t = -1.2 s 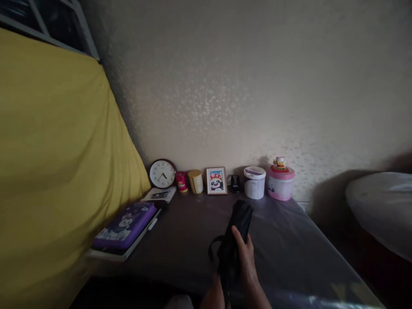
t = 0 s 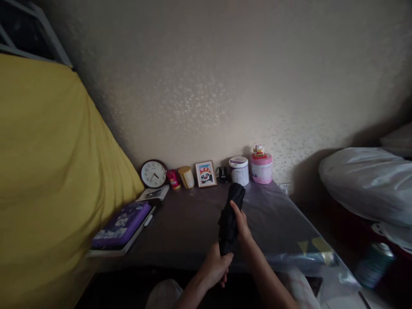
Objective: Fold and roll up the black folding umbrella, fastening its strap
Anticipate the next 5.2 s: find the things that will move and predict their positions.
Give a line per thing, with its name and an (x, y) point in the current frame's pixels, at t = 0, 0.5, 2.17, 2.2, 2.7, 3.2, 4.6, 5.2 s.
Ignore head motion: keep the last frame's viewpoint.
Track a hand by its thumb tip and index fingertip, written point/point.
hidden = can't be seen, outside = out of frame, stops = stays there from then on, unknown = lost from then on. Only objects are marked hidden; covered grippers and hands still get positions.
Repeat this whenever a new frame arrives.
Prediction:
black folding umbrella: (229, 219) (225, 223) (211, 210) (211, 210) (206, 210) (200, 213) (201, 216) (202, 215)
left hand: (234, 253)/(232, 250) (227, 263)/(223, 251) (209, 206)/(213, 203) (209, 206)/(213, 203) (202, 205)/(208, 204) (195, 207)/(205, 217) (199, 213)/(206, 218) (199, 213)/(204, 214)
right hand: (231, 202)/(228, 205) (226, 208)/(225, 208) (209, 197)/(212, 198) (209, 197)/(212, 198) (206, 196)/(207, 198) (206, 211)/(206, 211) (208, 215)/(208, 209) (208, 209)/(208, 211)

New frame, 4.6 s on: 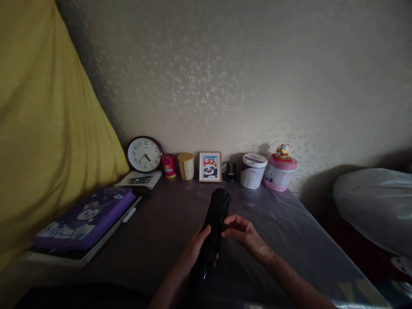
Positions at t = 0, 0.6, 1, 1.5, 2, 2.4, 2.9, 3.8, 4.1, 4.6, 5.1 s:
black folding umbrella: (214, 230) (215, 229) (216, 232) (218, 233) (227, 234) (231, 232) (219, 227) (220, 227) (224, 233) (227, 234) (223, 235)
left hand: (211, 225)/(216, 229) (212, 226)/(213, 223) (222, 239)/(218, 221) (216, 232)/(222, 234) (230, 249)/(226, 224) (233, 257)/(224, 227) (219, 235)/(222, 243) (210, 233)/(223, 257) (212, 233)/(228, 255) (217, 257)/(205, 228) (214, 266)/(212, 233)
right hand: (227, 233)/(226, 222) (229, 224)/(226, 225) (221, 231)/(217, 230) (234, 215)/(231, 215) (232, 208)/(228, 211) (237, 205)/(234, 206) (241, 205)/(231, 210) (233, 220)/(224, 216) (233, 222)/(225, 226) unknown

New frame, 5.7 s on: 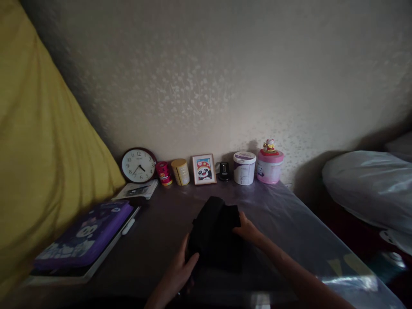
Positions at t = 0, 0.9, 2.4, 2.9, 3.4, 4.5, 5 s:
black folding umbrella: (214, 235) (216, 231) (233, 230) (220, 233) (227, 236) (234, 241) (234, 242)
left hand: (198, 251)/(187, 232) (189, 259)/(195, 225) (221, 266)/(215, 280) (224, 267)/(219, 268) (223, 271)/(217, 253) (218, 281)/(216, 249) (214, 274)/(212, 245)
right hand: (235, 229)/(233, 213) (249, 220)/(244, 207) unknown

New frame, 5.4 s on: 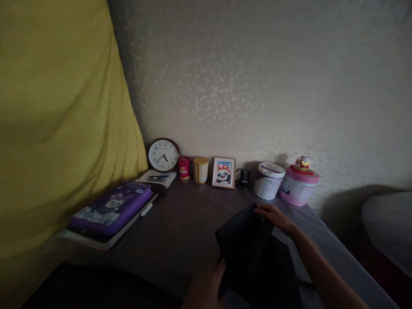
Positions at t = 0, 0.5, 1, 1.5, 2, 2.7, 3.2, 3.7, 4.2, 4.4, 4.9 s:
black folding umbrella: (254, 257) (256, 264) (255, 260) (259, 260) (260, 264) (258, 263) (256, 263) (255, 265) stops
right hand: (254, 210)/(257, 215) (252, 212)/(250, 211) (264, 219)/(259, 213) (259, 220)/(253, 210) (269, 217)/(266, 216) (249, 208)/(248, 213) (250, 218)/(247, 214) (249, 223)/(246, 221) (238, 231)/(235, 230) (241, 221)/(240, 224) (256, 216)/(252, 216)

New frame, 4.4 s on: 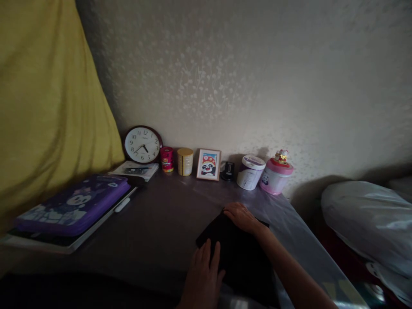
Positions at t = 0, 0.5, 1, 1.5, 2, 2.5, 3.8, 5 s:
black folding umbrella: (237, 254) (237, 251) (239, 249) (238, 244) (238, 242) stops
left hand: (216, 267)/(219, 244) (217, 269)/(218, 245) (217, 268)/(217, 244) (216, 258)/(217, 238) (217, 255)/(217, 235) (221, 271)/(222, 249) (227, 278)/(228, 242) (222, 272)/(225, 241)
right hand: (225, 211)/(223, 214) (239, 206)/(235, 206) (266, 224)/(259, 215) (257, 218)/(254, 215) (251, 207)/(249, 206) (233, 198)/(232, 200) (230, 211)/(228, 213) (262, 207)/(259, 212)

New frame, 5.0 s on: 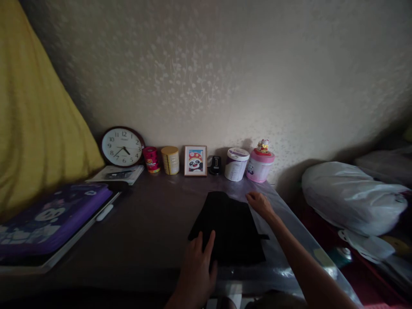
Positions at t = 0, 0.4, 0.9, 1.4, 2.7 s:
black folding umbrella: (227, 230) (226, 230) (225, 229) (223, 230) (218, 230)
right hand: (247, 195)/(245, 200) (242, 202)/(243, 206) (238, 204)/(238, 204) (222, 197)/(226, 197) (213, 197)/(211, 195)

